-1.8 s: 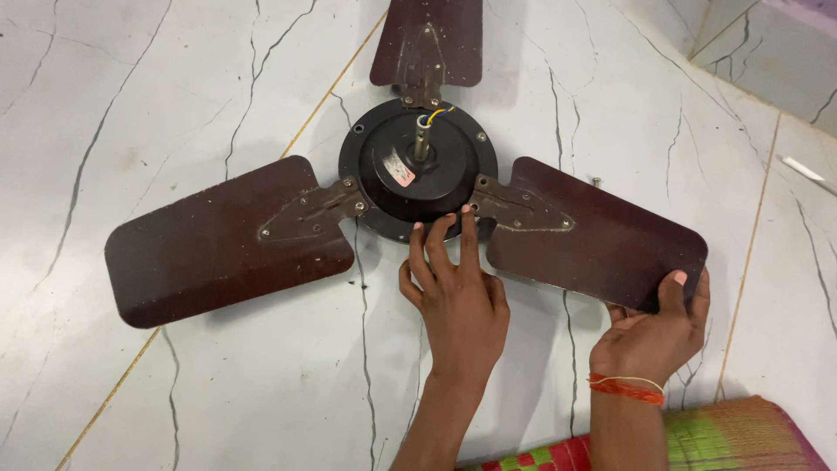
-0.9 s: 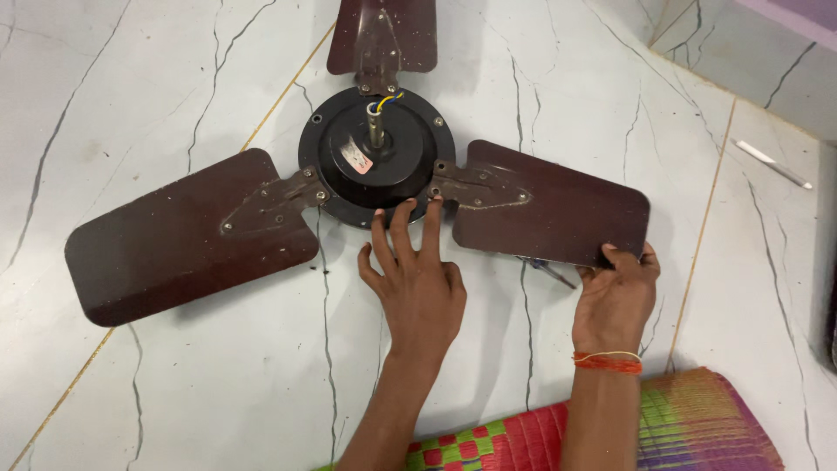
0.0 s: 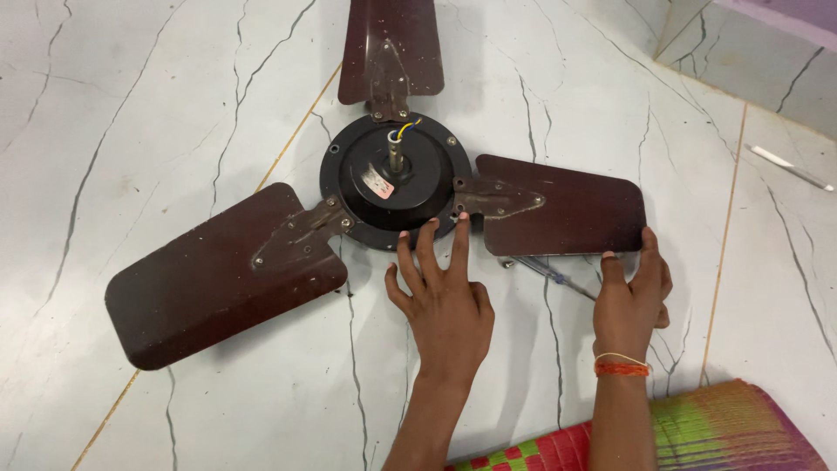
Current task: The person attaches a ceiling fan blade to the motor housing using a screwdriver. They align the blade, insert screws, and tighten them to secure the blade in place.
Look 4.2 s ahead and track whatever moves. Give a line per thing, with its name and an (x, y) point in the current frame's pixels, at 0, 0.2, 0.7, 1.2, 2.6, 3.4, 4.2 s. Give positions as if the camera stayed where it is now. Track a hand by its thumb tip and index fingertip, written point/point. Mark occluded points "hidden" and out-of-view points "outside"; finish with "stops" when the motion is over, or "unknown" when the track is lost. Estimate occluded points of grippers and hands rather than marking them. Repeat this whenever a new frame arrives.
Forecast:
dark brown fan blade: (556, 209) (552, 210) (550, 206) (554, 208) (586, 242) (539, 189) (544, 178)
red-capped tester screwdriver: (549, 272) (549, 272) (549, 272) (549, 272) (549, 272) (549, 272) (534, 262)
left hand: (468, 288)/(462, 219) (466, 287)/(462, 218) (467, 285)/(462, 218) (470, 286)/(461, 225) (466, 273)/(480, 225) (455, 264)/(444, 231) (458, 274)/(459, 230)
right hand: (608, 257)/(648, 232) (600, 255)/(641, 235) (585, 269)/(628, 229) (571, 267)/(571, 234) (626, 278)/(600, 266) (550, 252)/(560, 238) (537, 264)/(537, 246)

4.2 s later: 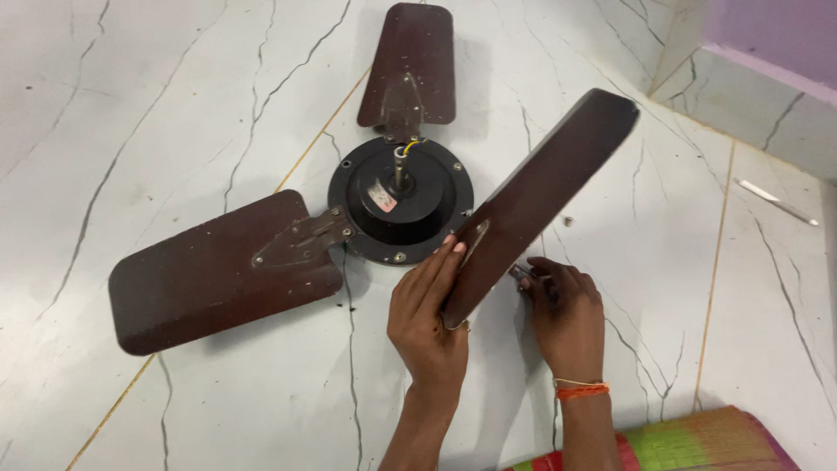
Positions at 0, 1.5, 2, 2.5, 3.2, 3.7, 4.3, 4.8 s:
dark brown fan blade: (539, 196) (543, 206) (536, 209) (542, 213) (555, 220) (566, 235) (599, 288) (630, 260)
red-capped tester screwdriver: (528, 276) (587, 236) (552, 238) (547, 292) (496, 321) (540, 319) (609, 339) (626, 351)
small metal screw: (501, 279) (501, 279) (501, 279) (518, 292) hidden hidden hidden (471, 342)
left hand: (455, 286)/(457, 243) (463, 300)/(479, 246) (465, 297)/(476, 248) (469, 297)/(482, 249) (467, 305)/(490, 257) (485, 297)/(499, 265) (495, 312)/(530, 290) (443, 287)/(433, 235)
right hand: (531, 279)/(532, 262) (572, 226)/(580, 213) (548, 239)/(547, 232) (536, 289)/(533, 276) (508, 331)/(492, 312) (518, 313)/(518, 292) (693, 293)/(635, 291) (666, 311)/(668, 319)

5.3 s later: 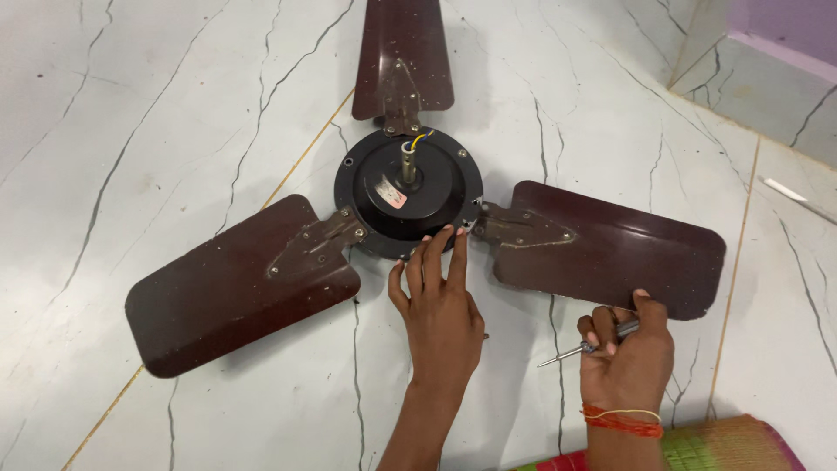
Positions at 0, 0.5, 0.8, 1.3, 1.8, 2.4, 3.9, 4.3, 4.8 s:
dark brown fan blade: (604, 250) (589, 251) (576, 253) (568, 246) (558, 245) (559, 245) (555, 241) (565, 255) (562, 244)
red-capped tester screwdriver: (599, 341) (585, 340) (582, 341) (592, 350) (601, 355) (507, 342) (558, 334) (563, 335) (558, 328)
left hand: (456, 300)/(457, 236) (458, 300)/(454, 235) (460, 298)/(456, 231) (460, 298)/(450, 230) (463, 299)/(453, 231) (459, 296)/(459, 231) (469, 296)/(453, 227) (455, 297)/(457, 227) (451, 280)/(447, 222)
right hand: (639, 296)/(639, 316) (624, 298)/(624, 316) (616, 298)/(611, 301) (618, 289)/(606, 304) (615, 292)/(613, 300) (488, 347)/(486, 325) (513, 304)/(519, 287) (520, 301)/(527, 285) (513, 303)/(521, 283)

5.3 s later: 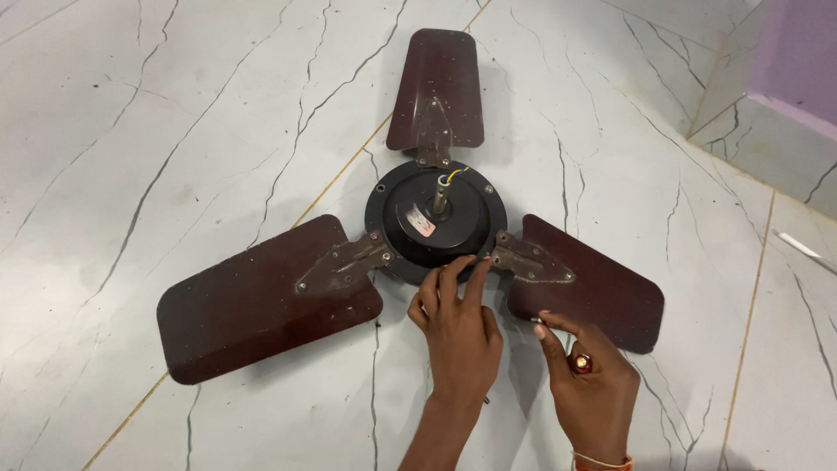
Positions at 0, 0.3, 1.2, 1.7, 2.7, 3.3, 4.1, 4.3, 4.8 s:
dark brown fan blade: (582, 283) (586, 293) (570, 283) (563, 275) (579, 274) (579, 274) (569, 272) stops
red-capped tester screwdriver: (581, 364) (570, 349) (570, 331) (577, 330) (517, 276) (517, 279) (508, 281) stops
small metal screw: (536, 321) (530, 305) (530, 292) (537, 287) (492, 250) (497, 244) (489, 244) stops
right hand: (540, 331)/(549, 320) (532, 317)/(540, 304) (533, 296)/(540, 287) (537, 287)/(543, 285) (500, 258)/(500, 245) (506, 249)/(507, 242) (499, 252)/(497, 242) stops

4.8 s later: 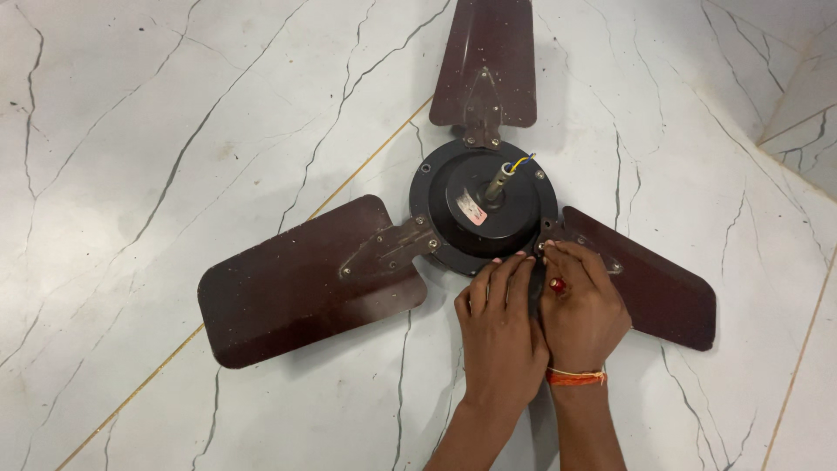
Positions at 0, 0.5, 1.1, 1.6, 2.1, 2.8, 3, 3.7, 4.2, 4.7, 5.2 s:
dark brown fan blade: (633, 279) (632, 277) (632, 275) (633, 277) (620, 272) (604, 264) (600, 265) (622, 272) stops
red-capped tester screwdriver: (557, 284) (561, 281) (563, 283) (572, 282) (666, 282) (636, 237) (619, 236) (603, 234) (590, 232) stops
right hand: (553, 256)/(549, 244) (551, 260)/(553, 248) (549, 257)/(551, 243) (555, 261)/(558, 247) (669, 263)/(699, 226) (631, 216)/(692, 211) (611, 216)/(670, 213) (585, 219)/(640, 212) (590, 224)/(621, 198) (596, 220)/(632, 211) (592, 222)/(632, 211)

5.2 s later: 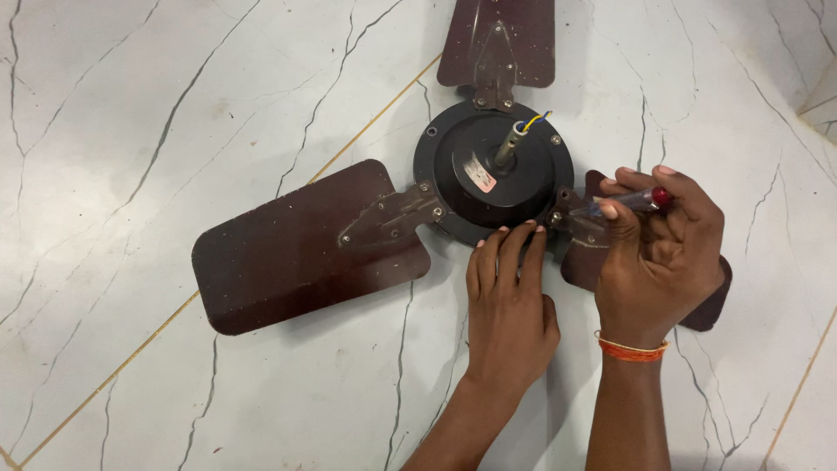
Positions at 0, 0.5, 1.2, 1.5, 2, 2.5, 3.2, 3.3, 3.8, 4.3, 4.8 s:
red-capped tester screwdriver: (615, 205) (609, 208) (615, 208) (616, 206) (616, 208) (615, 204) (606, 201) (603, 201) (636, 197) (690, 232) (631, 286)
right hand: (614, 193)/(661, 181) (600, 194)/(654, 177) (607, 197)/(661, 179) (613, 193)/(666, 180) (608, 197)/(666, 187) (629, 190)/(666, 178) (623, 188)/(654, 174) (622, 192)/(654, 172) (657, 196)/(700, 176) (672, 220)/(711, 188) (599, 302)/(636, 254)

